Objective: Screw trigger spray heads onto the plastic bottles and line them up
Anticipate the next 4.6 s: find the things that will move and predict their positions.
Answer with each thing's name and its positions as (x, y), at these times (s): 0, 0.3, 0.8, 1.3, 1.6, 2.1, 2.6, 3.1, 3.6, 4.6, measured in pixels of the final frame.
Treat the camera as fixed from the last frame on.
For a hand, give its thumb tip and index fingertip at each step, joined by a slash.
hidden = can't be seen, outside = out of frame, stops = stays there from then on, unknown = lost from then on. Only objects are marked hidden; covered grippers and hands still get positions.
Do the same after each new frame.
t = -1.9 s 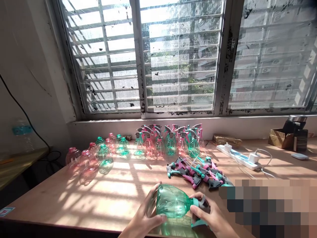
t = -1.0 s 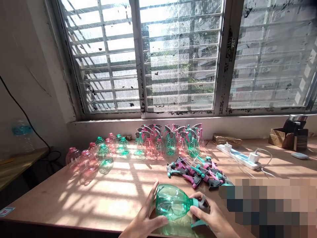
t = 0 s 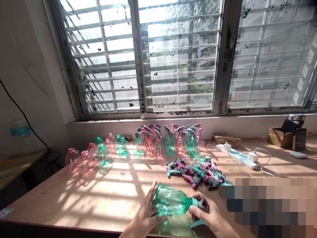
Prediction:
left hand: (164, 217)/(157, 181) (163, 211)/(159, 183) (167, 223)/(159, 182) (164, 223)/(159, 183) (166, 224)/(158, 181) (166, 224)/(158, 182) (168, 226)/(159, 182) (165, 218)/(159, 183) (164, 216)/(159, 182) (162, 218)/(159, 184)

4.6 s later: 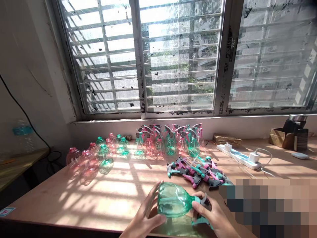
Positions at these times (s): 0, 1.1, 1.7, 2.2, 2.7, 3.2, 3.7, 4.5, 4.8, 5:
right hand: (193, 201)/(191, 198) (192, 201)/(191, 198) (193, 202)/(191, 198) (193, 201)/(191, 198) (192, 203)/(191, 200) (192, 204)/(190, 204) (192, 202)/(191, 201) (192, 201)/(192, 205) stops

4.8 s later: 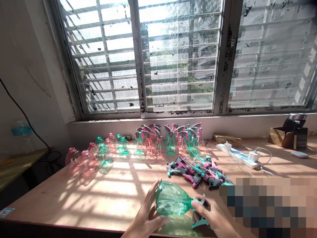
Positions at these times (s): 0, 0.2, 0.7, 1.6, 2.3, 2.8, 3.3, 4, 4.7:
green plastic bottle with teal spray head: (175, 199) (175, 199) (176, 201) (175, 198) (176, 193) (178, 193) (179, 194) (178, 195) (176, 203)
left hand: (163, 217)/(158, 182) (163, 213)/(159, 182) (162, 214)/(160, 183) (163, 211)/(159, 182) (161, 202)/(162, 184) (159, 200)/(162, 194) (161, 203)/(164, 192) (162, 204)/(164, 189) (165, 218)/(163, 185)
right hand: (192, 200)/(191, 204) (192, 200)/(192, 203) (192, 201)/(192, 198) (192, 202)/(191, 203) (192, 199)/(192, 204) (193, 197)/(192, 203) (194, 193)/(193, 206) (194, 194)/(194, 210) (191, 207)/(194, 213)

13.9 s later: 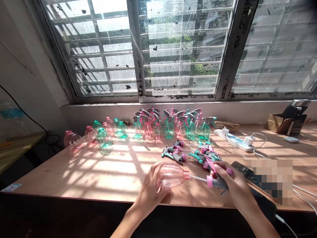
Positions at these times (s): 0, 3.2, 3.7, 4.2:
pink and grey trigger spray head: (219, 178) (199, 181) (194, 175) (198, 177)
right hand: (213, 166)/(210, 167) (194, 190)/(191, 201) (184, 180)/(191, 188) (187, 177)/(189, 185)

